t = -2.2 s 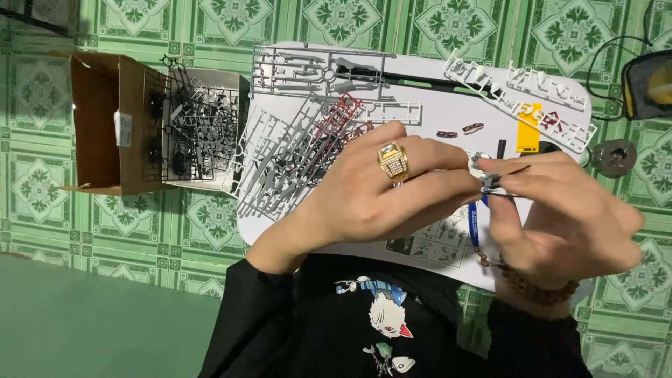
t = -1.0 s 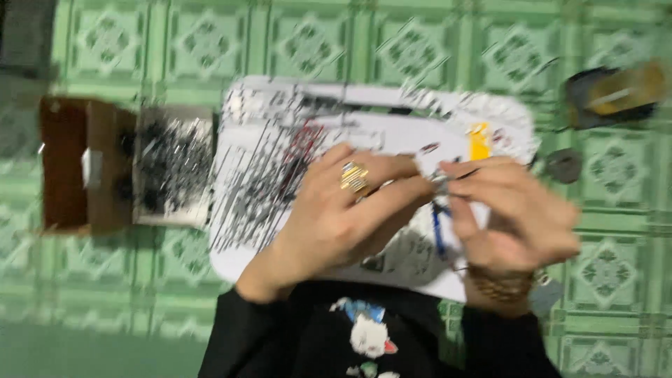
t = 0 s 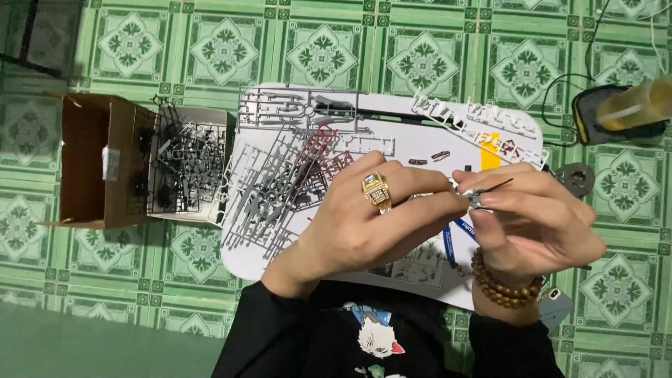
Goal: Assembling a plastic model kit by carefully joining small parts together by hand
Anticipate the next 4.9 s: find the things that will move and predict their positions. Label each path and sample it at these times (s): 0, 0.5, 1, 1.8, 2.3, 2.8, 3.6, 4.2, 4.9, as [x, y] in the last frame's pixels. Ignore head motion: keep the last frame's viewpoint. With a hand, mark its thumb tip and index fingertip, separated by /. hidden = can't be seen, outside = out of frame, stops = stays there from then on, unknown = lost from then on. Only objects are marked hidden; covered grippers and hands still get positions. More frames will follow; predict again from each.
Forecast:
small grey and white model head with black antennae: [474, 198] [481, 209] [486, 219] [479, 218] [472, 221] [470, 223] [473, 218] stops
left hand: [452, 212]/[459, 194] [463, 223]/[469, 203] [469, 232]/[472, 214] [455, 219]/[463, 214] [448, 221]/[456, 218] [439, 223]/[455, 217] [445, 221]/[457, 212] [441, 212]/[462, 206] [441, 215]/[458, 208]
right hand: [478, 205]/[490, 196] [487, 221]/[503, 208] [485, 238]/[503, 222] [487, 236]/[494, 219] [476, 238]/[485, 222] [475, 248]/[484, 227] [470, 234]/[488, 223] [474, 241]/[483, 218] [475, 240]/[481, 223]

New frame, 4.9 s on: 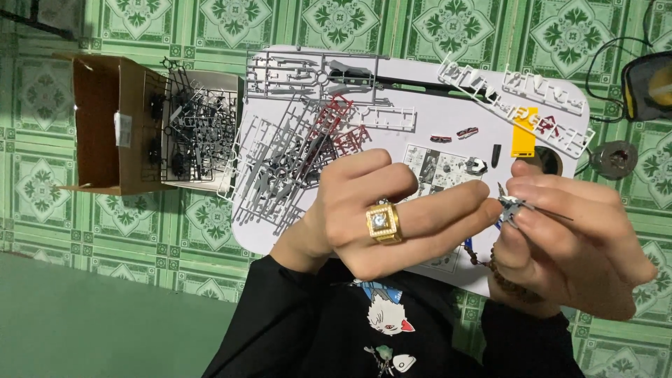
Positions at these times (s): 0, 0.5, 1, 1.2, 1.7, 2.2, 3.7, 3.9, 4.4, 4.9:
small grey and white model head with black antennae: [509, 208] [502, 209] [500, 205] [498, 207] [512, 195] [524, 194] [531, 177] [527, 178] stops
left hand: [474, 207]/[496, 200] [469, 201]/[489, 197] [469, 200]/[481, 199] [462, 200]/[479, 197] [479, 204]/[494, 196] [490, 208]/[509, 201] [513, 191]/[519, 176] [507, 188]/[515, 169] [480, 183]/[505, 169] [484, 184]/[512, 171]
right hand: [507, 234]/[515, 213] [504, 240]/[512, 215] [500, 233]/[512, 212] [500, 235]/[511, 213] [514, 215]/[528, 201] [525, 210]/[538, 202] [532, 188]/[549, 183] [530, 191]/[546, 183] [523, 191]/[549, 186] [517, 194]/[544, 179]

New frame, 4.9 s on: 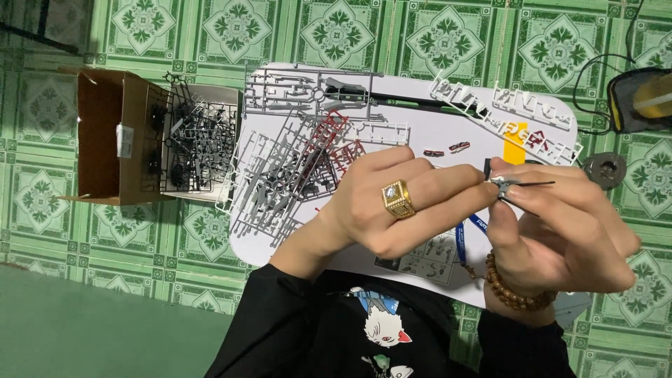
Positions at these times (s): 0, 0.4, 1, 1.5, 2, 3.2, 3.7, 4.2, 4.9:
small grey and white model head with black antennae: [502, 187] [501, 197] [497, 200] [508, 210] [515, 219] [512, 236] [513, 246] [513, 250] [514, 252]
left hand: [464, 195]/[490, 183] [473, 201]/[486, 190] [463, 202]/[479, 196] [463, 217]/[490, 209] [488, 227]/[502, 218] [494, 240]/[503, 216] [496, 247]/[505, 227] [492, 245]/[502, 230] [497, 253]/[504, 236]
right hand: [497, 204]/[522, 191] [496, 208]/[522, 201] [491, 218]/[516, 205] [498, 229]/[530, 211] [509, 240]/[535, 219] [501, 259]/[527, 236] [495, 269]/[528, 250] [493, 264]/[527, 256] [498, 280]/[526, 257]

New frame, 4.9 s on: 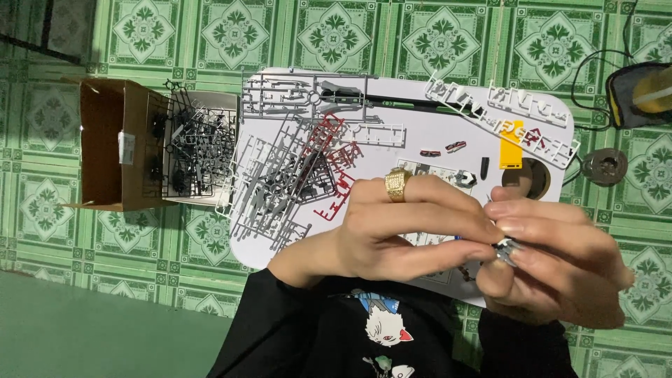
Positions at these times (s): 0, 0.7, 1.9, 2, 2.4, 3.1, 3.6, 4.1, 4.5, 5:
small grey and white model head with black antennae: [505, 249] [496, 234] [498, 233] [497, 231] [496, 226] [505, 220] [505, 210] [496, 200] [492, 194] [487, 200]
left hand: [488, 250]/[494, 233] [480, 233]/[484, 215] [482, 236]/[486, 215] [484, 233]/[483, 214] [480, 231]/[484, 210] [481, 228]/[483, 202] [475, 219]/[495, 211] [475, 201]/[485, 194] [478, 203]/[478, 184] [465, 206]/[476, 192]
right hand: [490, 277]/[519, 254] [490, 257]/[513, 235] [485, 250]/[514, 230] [484, 247]/[513, 228] [488, 251]/[514, 228] [509, 242]/[532, 217] [510, 218]/[524, 203] [506, 209]/[510, 192] [504, 198]/[514, 189] [493, 215]/[509, 206]

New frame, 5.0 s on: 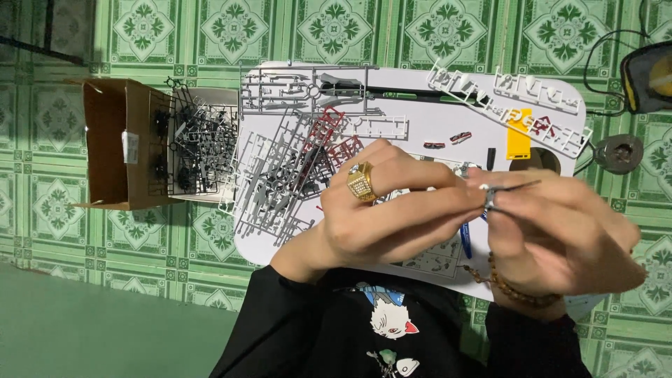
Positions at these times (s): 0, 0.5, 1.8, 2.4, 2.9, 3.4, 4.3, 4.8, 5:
small grey and white model head with black antennae: [489, 197] [486, 228] [484, 264] [492, 237] [498, 239] [503, 229] [486, 214] [487, 207] [487, 203]
left hand: [465, 205]/[476, 190] [468, 228]/[468, 212] [452, 259]/[476, 249] [474, 246]/[477, 225] [480, 250]/[486, 229] [473, 238]/[487, 217] [473, 224]/[472, 196] [471, 218]/[474, 195] [471, 216]/[472, 197]
right hand: [497, 211]/[514, 202] [489, 248]/[498, 229] [475, 276]/[504, 258] [490, 253]/[515, 231] [493, 253]/[523, 230] [493, 241]/[526, 220] [502, 226]/[519, 212] [503, 219]/[517, 205] [500, 219]/[515, 202]

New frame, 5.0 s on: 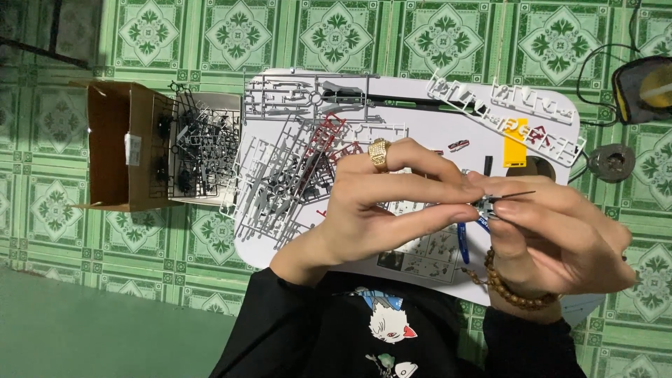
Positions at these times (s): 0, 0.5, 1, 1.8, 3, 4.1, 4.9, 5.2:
small grey and white model head with black antennae: [485, 206] [485, 194] [493, 199] [482, 184] [461, 194] [451, 202] [444, 209] [442, 211]
left hand: [469, 218]/[471, 199] [472, 206]/[469, 178] [474, 213]/[469, 188] [471, 198]/[472, 177] [410, 196]/[416, 184] [420, 207]/[427, 195] [424, 215]/[426, 198] [424, 214]/[428, 198]
right hand: [497, 221]/[511, 205] [499, 206]/[546, 192] [503, 215]/[530, 205] [495, 187]/[525, 157] [468, 199]/[469, 184] [445, 212]/[460, 195] [433, 214]/[442, 198] [435, 214]/[443, 199]

